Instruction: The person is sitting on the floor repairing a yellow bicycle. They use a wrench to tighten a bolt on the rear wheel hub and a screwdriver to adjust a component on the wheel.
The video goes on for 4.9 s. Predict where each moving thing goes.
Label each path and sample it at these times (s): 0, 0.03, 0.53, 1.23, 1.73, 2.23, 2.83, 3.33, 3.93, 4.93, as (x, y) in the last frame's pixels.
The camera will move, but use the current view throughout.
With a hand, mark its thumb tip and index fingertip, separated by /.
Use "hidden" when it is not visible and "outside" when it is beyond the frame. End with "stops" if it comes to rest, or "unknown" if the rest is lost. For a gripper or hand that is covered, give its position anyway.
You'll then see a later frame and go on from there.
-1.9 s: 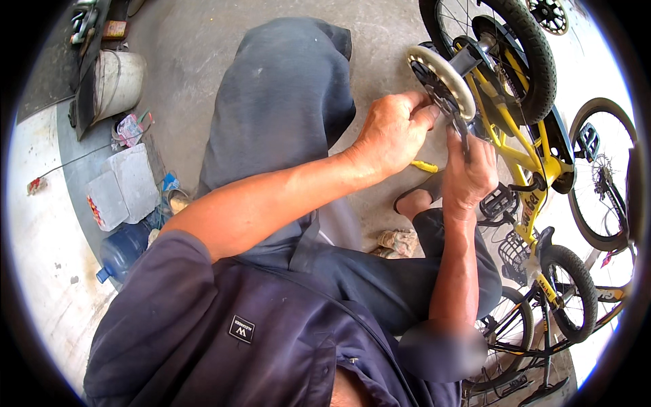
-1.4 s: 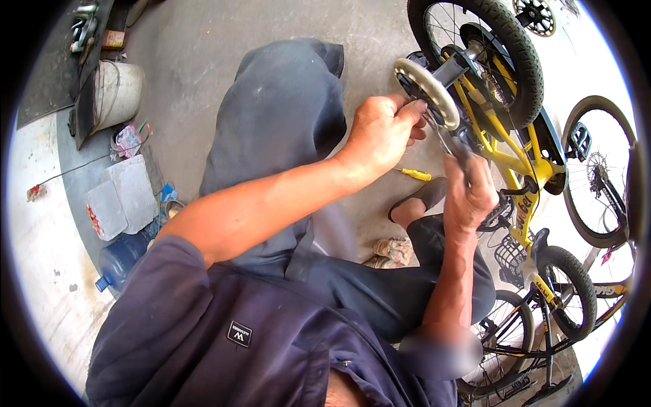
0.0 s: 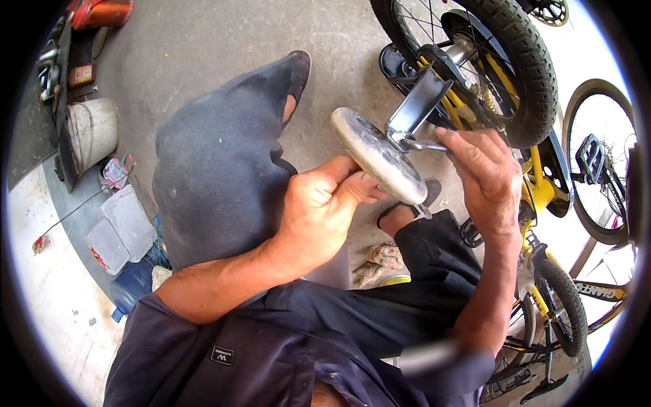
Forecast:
long dark wrench: (435, 146) (435, 146) (428, 138) (425, 140) (427, 136) (427, 140) (428, 154) (443, 153) (437, 144) (426, 130)
flat silver wrench: (409, 200) (409, 201) (410, 203) (407, 200) (401, 193) (400, 190) (398, 190) (403, 193) (399, 194) (404, 198)
left hand: (373, 174)/(380, 177) (374, 174)/(381, 177) (373, 174)/(381, 177) (376, 168)/(388, 162) (409, 198)/(392, 164) (408, 190)/(386, 163) (406, 187)/(384, 164) (401, 191)/(387, 148) (406, 191)/(384, 168) (408, 193)/(382, 177)
right hand: (456, 158)/(445, 133) (456, 157)/(444, 133) (449, 151)/(434, 123) (450, 160)/(437, 131) (449, 156)/(437, 129) (452, 163)/(439, 132) (455, 198)/(454, 156) (466, 174)/(465, 153) (457, 159)/(453, 141) (449, 135)/(439, 117)

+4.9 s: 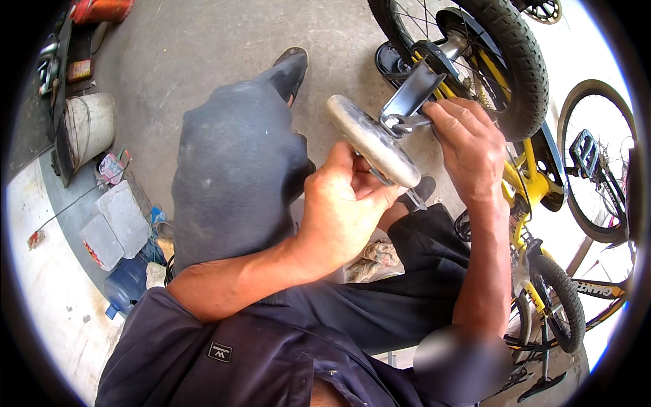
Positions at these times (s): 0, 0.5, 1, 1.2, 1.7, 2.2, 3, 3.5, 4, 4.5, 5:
long dark wrench: (421, 122) (423, 125) (425, 129) (427, 131) (425, 131) (422, 128) (451, 118) (435, 128) (432, 128) (425, 128) (425, 128)
right hand: (443, 127)/(433, 108) (446, 136)/(436, 114) (453, 145)/(442, 121) (456, 148)/(444, 125) (450, 148)/(436, 119) (442, 143)/(427, 118) (447, 142)/(450, 116) (455, 142)/(444, 120) (450, 136)/(440, 114) (450, 134)/(437, 112) (454, 144)/(438, 117)

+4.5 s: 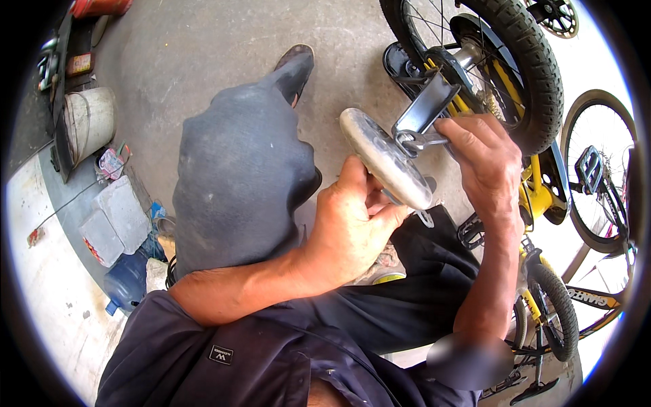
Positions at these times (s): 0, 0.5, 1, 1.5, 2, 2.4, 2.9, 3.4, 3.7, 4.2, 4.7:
long dark wrench: (435, 139) (436, 140) (437, 147) (438, 150) (464, 146) (493, 158) (516, 161) (486, 168) (484, 182) stops
flat silver wrench: (407, 207) (407, 202) (405, 199) (406, 199) (406, 199) (405, 196) (404, 182) (407, 194) stops
left hand: (409, 201)/(389, 177) (409, 197)/(386, 177) (410, 197)/(386, 176) (408, 196)/(396, 159) (409, 197)/(386, 173) (406, 196)/(396, 158) (412, 189)/(391, 156) (407, 196)/(391, 147) (414, 194)/(387, 174) stops
right hand: (460, 146)/(449, 124) (463, 157)/(449, 130) (461, 165)/(452, 141) (459, 169)/(451, 144) (475, 170)/(477, 145) (504, 183)/(512, 164) (541, 178)/(550, 151) (537, 188)/(541, 162) (540, 205)/(547, 177) (537, 204)/(546, 175) (525, 205)/(537, 177)

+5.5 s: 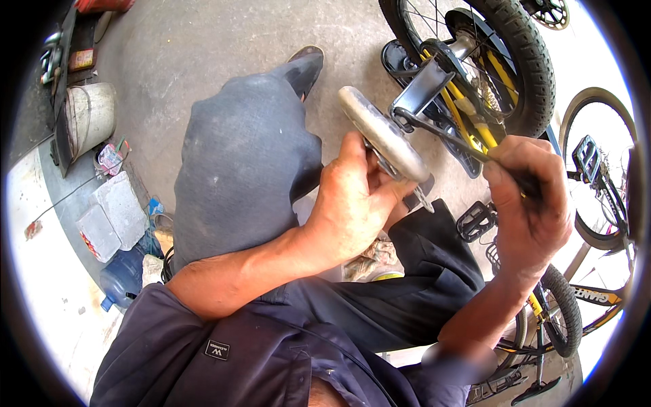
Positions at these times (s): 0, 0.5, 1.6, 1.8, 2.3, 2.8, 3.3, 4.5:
right hand: (488, 167)/(505, 155) (484, 163)/(484, 139) (486, 169)/(489, 147) (482, 170)/(487, 152) (481, 166)/(484, 147) (478, 169)/(485, 148) (472, 171)/(480, 149) (471, 168)/(477, 157)

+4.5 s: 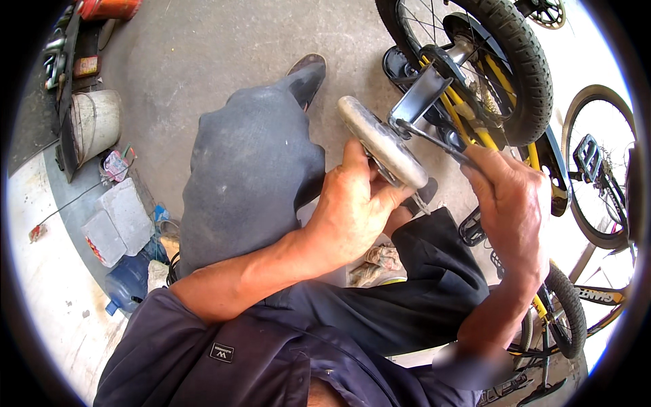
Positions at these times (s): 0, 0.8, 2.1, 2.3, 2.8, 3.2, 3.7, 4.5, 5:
long dark wrench: (454, 153) (433, 130) (455, 157) (454, 157) (445, 147) (449, 151) (436, 140) (461, 142) (450, 156)
left hand: (406, 186)/(394, 147) (409, 190)/(403, 159) (408, 190)/(399, 159) (410, 190)/(398, 159) (408, 189)/(394, 159) (406, 189)/(398, 158) stops
right hand: (471, 173)/(476, 161) (448, 140)/(443, 124) (482, 182)/(487, 165) (479, 182)/(484, 165) (475, 169)/(476, 151) (475, 174)/(472, 149) (452, 159)/(445, 137) (480, 165)/(484, 145) (472, 180)/(476, 159)

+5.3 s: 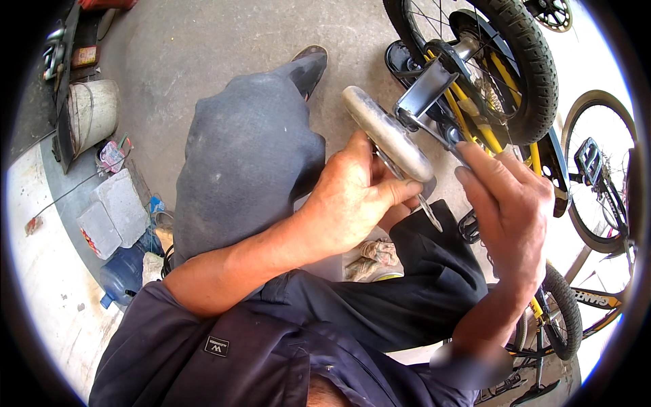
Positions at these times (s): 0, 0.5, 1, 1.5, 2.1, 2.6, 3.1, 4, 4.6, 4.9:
long dark wrench: (451, 149) (447, 140) (432, 125) (465, 130) (458, 150) (450, 146) (449, 137) (453, 129) (468, 144) (467, 156)
left hand: (409, 183)/(405, 152) (407, 184)/(406, 154) (412, 182)/(411, 158) (411, 181)/(412, 158) (410, 183)/(408, 154) (412, 182)/(409, 153) (411, 183)/(409, 154) (416, 181)/(417, 162) (412, 182)/(413, 158) (413, 184)/(410, 158)
right hand: (468, 180)/(473, 155) (469, 167)/(465, 141) (447, 138)/(442, 117) (485, 153)/(487, 135) (476, 178)/(483, 155) (470, 175)/(473, 153) (471, 162)/(468, 139) (461, 144)/(459, 125) (488, 169)/(497, 154) (492, 178)/(495, 161)

